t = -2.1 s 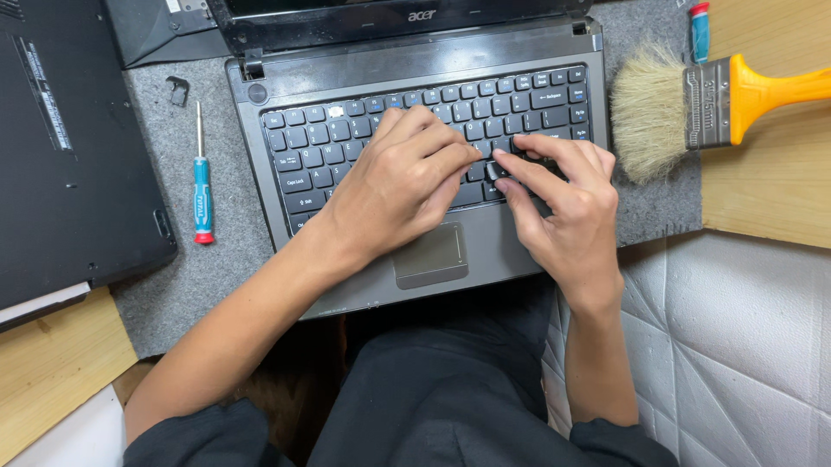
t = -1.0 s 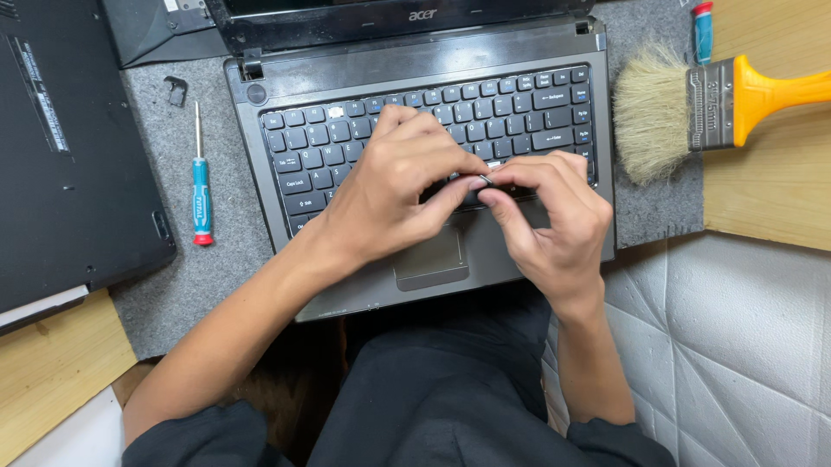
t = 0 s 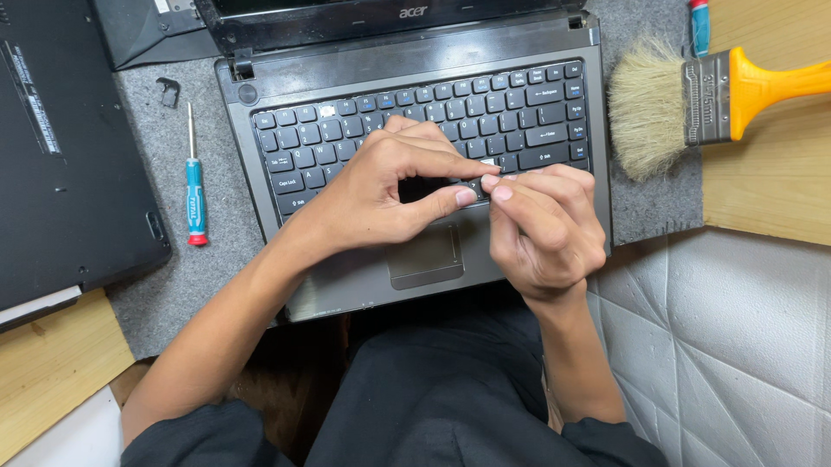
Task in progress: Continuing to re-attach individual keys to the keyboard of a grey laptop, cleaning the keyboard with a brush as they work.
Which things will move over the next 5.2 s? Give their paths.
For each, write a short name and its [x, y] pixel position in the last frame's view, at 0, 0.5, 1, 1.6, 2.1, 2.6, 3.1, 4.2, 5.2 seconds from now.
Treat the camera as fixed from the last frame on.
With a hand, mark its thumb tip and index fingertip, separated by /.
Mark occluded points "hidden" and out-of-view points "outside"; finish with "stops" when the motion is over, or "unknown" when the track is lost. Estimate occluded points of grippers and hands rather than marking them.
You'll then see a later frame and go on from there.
yellow-handled paintbrush: [739, 93] [739, 93] [739, 93] [739, 93] [739, 93] [739, 93] [739, 93] [693, 157] [589, 151]
black keycap: [484, 177] [498, 165] [489, 165] [487, 164] [487, 165] [497, 165] [498, 167] hidden hidden
left hand: [474, 196]/[494, 177] [476, 193]/[490, 179] [453, 153]/[471, 146] [450, 153]/[461, 154] [463, 171]/[456, 171] [451, 172]/[475, 164] [450, 176]/[470, 170] [437, 178]/[430, 188] [440, 192]/[421, 197]
right hand: [503, 173]/[501, 197] [512, 171]/[497, 188] [504, 158]/[497, 166] [490, 180]/[480, 172] [488, 185]/[492, 187] [508, 167]/[509, 155] [524, 156]/[513, 158] [624, 166]/[715, 165] [524, 162]/[585, 183]

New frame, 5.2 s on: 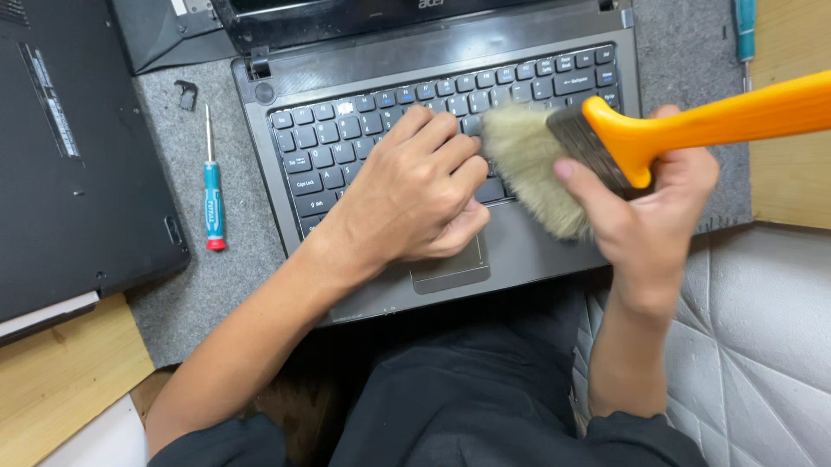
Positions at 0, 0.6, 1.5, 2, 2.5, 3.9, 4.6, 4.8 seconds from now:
yellow-handled paintbrush: [630, 140] [798, 84] [808, 100] stops
left hand: [467, 189]/[447, 195] [497, 190]/[482, 193] [524, 151]/[508, 178] [506, 136]/[498, 160] [505, 136]/[494, 163] [537, 148]/[544, 148] [539, 154]/[530, 160] [548, 156]/[532, 162]
right hand: [556, 155]/[625, 176] [737, 92]/[777, 90] [558, 164]/[552, 164] [561, 152]/[547, 166] [553, 154]/[544, 159] [566, 157]/[558, 154] [558, 171]/[555, 177] [562, 172]/[556, 175]

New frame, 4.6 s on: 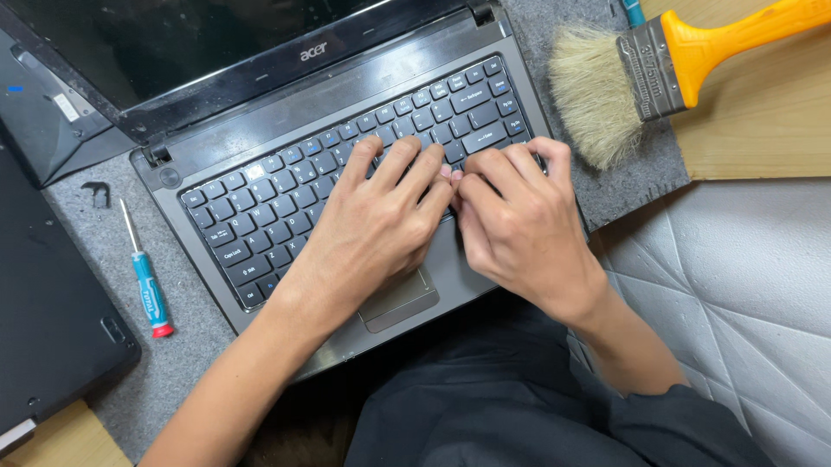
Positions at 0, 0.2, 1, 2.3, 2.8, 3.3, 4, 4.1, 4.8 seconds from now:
yellow-handled paintbrush: [684, 57] [684, 57] [684, 57] [684, 57] [684, 57] [684, 57] [684, 57] [684, 57] [647, 106]
left hand: [438, 179]/[434, 185] [445, 180]/[437, 185] [447, 185]/[456, 167] [467, 200]/[475, 137] [472, 207]/[489, 147] [469, 203]/[489, 145] [523, 171]/[524, 143] [521, 151]/[514, 155] [492, 128]/[478, 159]
right hand: [464, 189]/[463, 195] [469, 188]/[464, 193] [511, 137]/[493, 144] [498, 133]/[501, 140] [531, 150]/[536, 124] [543, 129]/[539, 148] [539, 133]/[539, 141] [543, 131]/[543, 142] [598, 125]/[663, 139]

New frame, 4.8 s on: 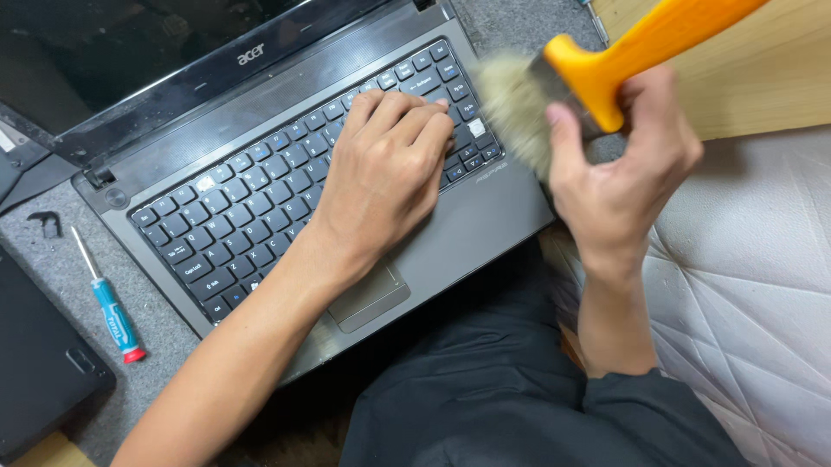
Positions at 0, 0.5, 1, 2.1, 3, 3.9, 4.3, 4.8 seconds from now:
yellow-handled paintbrush: [595, 78] [636, 28] [608, 19] stops
black keycap: hidden hidden [471, 145] [473, 127] [470, 128] hidden hidden hidden
left hand: [440, 116]/[431, 150] [434, 117]/[430, 144] [462, 130]/[464, 134] [434, 128]/[446, 123] [440, 134]/[444, 124] [445, 139]/[440, 136] [444, 143]/[443, 132] [437, 140]/[438, 135]
right hand: [551, 102]/[613, 110] [581, 51]/[650, 6] [474, 141]/[478, 139] [487, 127]/[480, 124] [466, 178]/[473, 125] [468, 161]/[473, 124] [471, 155]/[469, 125] [472, 150]/[464, 125]

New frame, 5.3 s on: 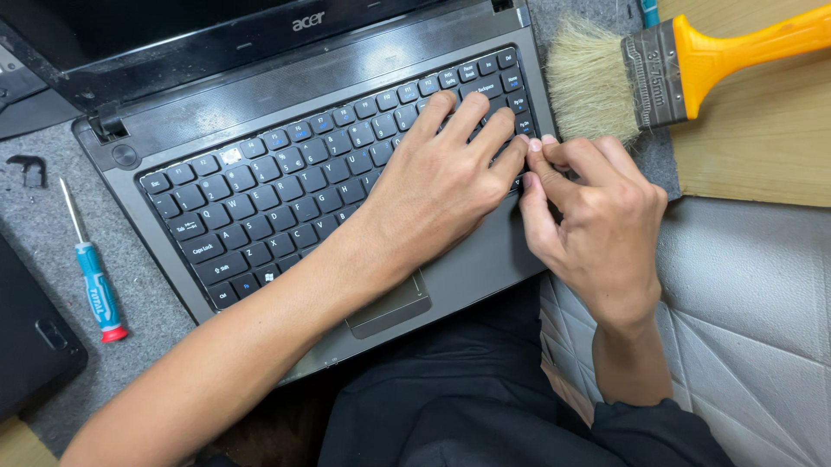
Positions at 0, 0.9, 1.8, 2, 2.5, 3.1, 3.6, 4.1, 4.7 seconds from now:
left hand: [506, 139]/[497, 152] [507, 144]/[510, 143] [514, 149]/[513, 147] [509, 156]/[519, 141] [403, 171]/[419, 173] [189, 335]/[198, 327] [192, 317]/[211, 333] [185, 319]/[210, 322] [176, 318]/[193, 329]
right hand: [538, 169]/[523, 149] [541, 167]/[536, 153] [537, 175]/[524, 157] [543, 170]/[538, 146] [554, 167]/[542, 156] [395, 266]/[377, 266] [245, 318]/[218, 299] [257, 303]/[225, 285] [243, 293]/[226, 292]

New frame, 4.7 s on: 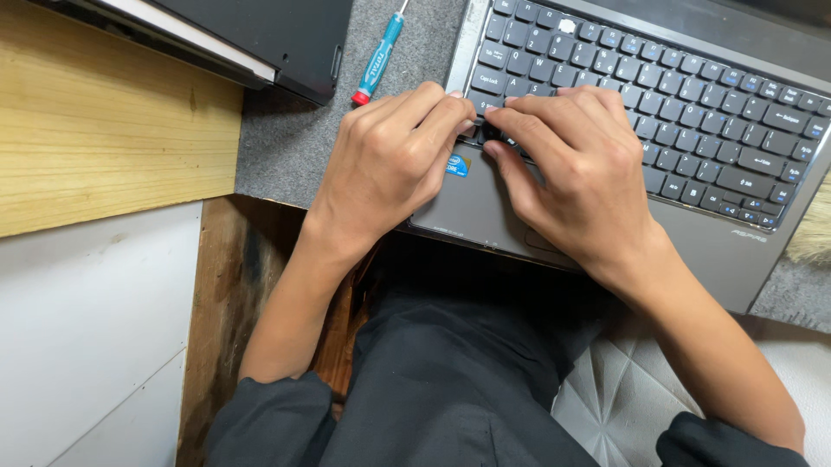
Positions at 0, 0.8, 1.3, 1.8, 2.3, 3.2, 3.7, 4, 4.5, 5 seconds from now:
black keycap: [470, 132] [493, 118] [466, 129] [468, 133] hidden hidden hidden hidden hidden hidden
black keycap with blue lettering: [482, 134] [482, 134] hidden hidden hidden hidden hidden hidden [526, 102] [496, 129]
left hand: [448, 107]/[455, 123] [468, 163]/[461, 132] [432, 124]/[452, 121] [428, 137]/[456, 125] [439, 155]/[455, 134] [478, 104]/[470, 142] [476, 111]/[472, 154] [492, 112]/[477, 146] [513, 162]/[505, 113] [501, 149]/[489, 103]
right hand: [491, 131]/[495, 116] [503, 106]/[504, 115] [480, 121]/[477, 133] [483, 131]/[470, 123] [472, 140]/[488, 139] [525, 121]/[515, 103] [538, 118]/[516, 116] [514, 124]/[512, 119] [540, 101]/[545, 113] [510, 108]/[512, 125]

